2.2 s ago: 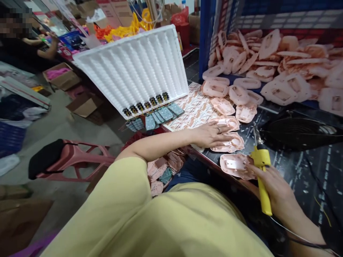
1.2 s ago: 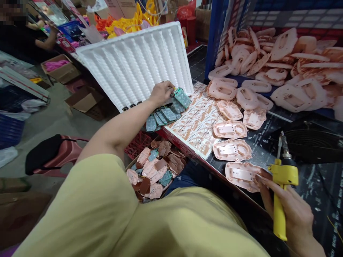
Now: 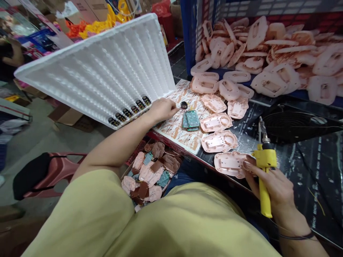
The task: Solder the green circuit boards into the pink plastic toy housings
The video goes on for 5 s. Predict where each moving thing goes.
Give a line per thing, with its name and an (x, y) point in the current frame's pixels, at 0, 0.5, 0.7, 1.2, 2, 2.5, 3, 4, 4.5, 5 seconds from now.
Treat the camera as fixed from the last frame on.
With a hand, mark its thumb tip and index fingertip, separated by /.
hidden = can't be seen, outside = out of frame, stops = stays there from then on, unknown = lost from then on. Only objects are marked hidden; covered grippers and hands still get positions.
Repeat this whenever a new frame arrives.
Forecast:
yellow soldering gun: (265, 167) (264, 167) (262, 167) (257, 166) (264, 169) (265, 163) outside (289, 215) (299, 222) (275, 211)
green circuit board with brown back: (191, 118) (192, 119) (193, 118) (182, 89) (203, 154) (203, 165) (205, 165) (205, 167) stops
left hand: (178, 109)/(175, 112) (189, 108)/(187, 109) (191, 108)/(189, 110) (186, 72)/(180, 77) (222, 143)/(220, 144) (225, 152)/(223, 152) (224, 152)/(222, 153) (227, 154)/(222, 154) (224, 154)/(223, 153) (226, 159)/(221, 158)
right hand: (247, 169)/(246, 163) (248, 169)/(247, 163) (244, 171)/(243, 166) (238, 175)/(240, 166) (239, 187)/(248, 171) (235, 171)/(250, 160) (320, 235)/outside (276, 220)/(291, 220) (279, 222)/(307, 225) (265, 217)/(275, 221)

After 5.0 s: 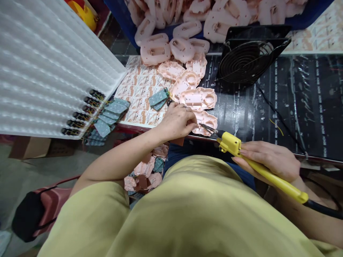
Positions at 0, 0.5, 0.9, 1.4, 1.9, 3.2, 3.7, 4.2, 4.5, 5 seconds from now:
yellow soldering gun: (239, 150) (247, 142) (254, 134) (218, 120) (216, 97) (230, 97) (226, 89) (270, 108) (266, 130) (251, 130)
green circuit board with brown back: (177, 141) (177, 142) (182, 142) (178, 134) stops
green circuit board with brown back: (159, 97) (159, 97) (159, 97) (159, 97) (159, 97) hidden hidden (165, 104) stops
pink plastic toy housing: (198, 99) (198, 99) (198, 99) (198, 102) (200, 101) (209, 106) stops
left hand: (196, 125)/(193, 126) (195, 124)/(192, 126) (195, 123)/(193, 123) (187, 100)/(189, 97) (158, 79)/(155, 84) (198, 96)/(202, 100) (200, 101)/(203, 103) (202, 102)/(203, 105) (205, 104)/(204, 105) (207, 105)/(204, 105)

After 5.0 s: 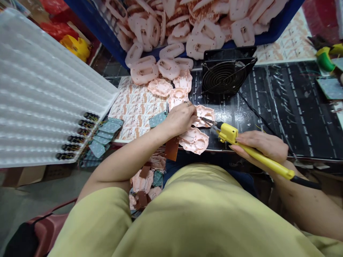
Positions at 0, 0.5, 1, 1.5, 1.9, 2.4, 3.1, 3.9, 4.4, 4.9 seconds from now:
yellow soldering gun: (237, 139) (239, 139) (245, 136) (245, 134) (240, 135) (248, 132) (239, 134) (239, 126) (220, 124) (221, 126)
green circuit board with brown back: (158, 119) (158, 119) (157, 119) (157, 119) (158, 119) (158, 118) (158, 119) (177, 128) stops
pink plastic toy housing: (178, 98) (178, 98) (178, 98) (178, 98) (178, 98) (178, 98) (178, 98) (178, 98) (182, 88) (184, 102)
left hand: (196, 117)/(194, 117) (195, 116)/(193, 117) (194, 114)/(194, 114) (194, 114)/(194, 113) (194, 114)/(194, 115) (194, 115)/(194, 116) (195, 115)/(195, 116) (173, 93)/(167, 98) (180, 89)/(178, 87) (168, 101)/(164, 102)
right hand: (230, 147)/(235, 145) (233, 147)/(238, 145) (238, 141)/(246, 134) (238, 139)/(256, 121) (233, 141)/(240, 137) (237, 141)/(246, 138) (234, 143)/(240, 140) (224, 140)/(220, 133) (218, 132)/(209, 128) (214, 133)/(209, 130)

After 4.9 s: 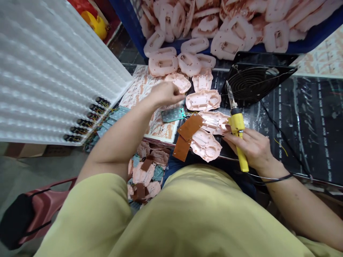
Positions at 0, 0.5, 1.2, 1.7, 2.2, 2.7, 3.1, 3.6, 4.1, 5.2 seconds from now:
yellow soldering gun: (238, 133) (236, 111) (217, 96) (213, 81) (242, 95) (254, 122) (241, 121) (254, 116) (246, 113) hidden
green circuit board: (173, 114) (172, 118) (175, 114) (172, 116) (177, 114) (181, 112) (185, 110) (183, 110) (182, 109) (181, 108)
left hand: (183, 98)/(179, 98) (183, 107)/(179, 108) (192, 102)/(190, 104) (197, 103)/(197, 103) (195, 103)/(197, 104) (200, 101)/(201, 102) (199, 101)/(201, 102) (199, 102)/(200, 102) (198, 102)/(200, 103) (198, 104)/(201, 103)
right hand: (228, 139)/(224, 136) (225, 125)/(221, 121) (209, 109)/(205, 104) (200, 98)/(201, 93) (226, 118)/(228, 95) (247, 127)/(258, 110) (235, 128)/(241, 125) (246, 122)/(254, 117) (241, 118)/(247, 112) unknown

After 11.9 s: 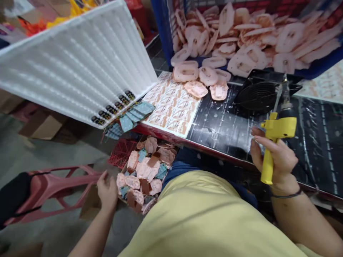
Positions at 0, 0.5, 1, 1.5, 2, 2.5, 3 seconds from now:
yellow soldering gun: (276, 136) (281, 136) (284, 134) (258, 132) (219, 119) (262, 140) (242, 137)
pink plastic toy housing: (196, 89) (190, 92) (185, 96) (180, 100) (179, 102) stops
pink plastic toy housing: (219, 91) (219, 91) (205, 109) (195, 132) (199, 130) stops
pink plastic toy housing: (208, 76) (211, 72) (218, 86) (217, 115) (223, 111) (231, 131) (229, 134)
pink plastic toy housing: (185, 74) (185, 74) (186, 73) (184, 83) stops
pink plastic toy housing: (223, 75) (223, 75) (213, 92) (201, 112) (187, 100) (191, 115) (190, 101)
pink plastic toy housing: (188, 65) (188, 65) (194, 66) (196, 80) stops
left hand: (115, 175)/(112, 168) (210, 86)/(209, 78) (216, 97)/(214, 90) (205, 123)/(208, 110) (181, 101)/(185, 92) (176, 118)/(183, 115) (184, 108)/(182, 100)
right hand: (251, 143)/(254, 137) (258, 140)/(266, 131) (260, 139)/(268, 130) (235, 142)/(239, 134) (216, 126)/(212, 123) (242, 147)/(245, 139) (239, 145)/(232, 140)

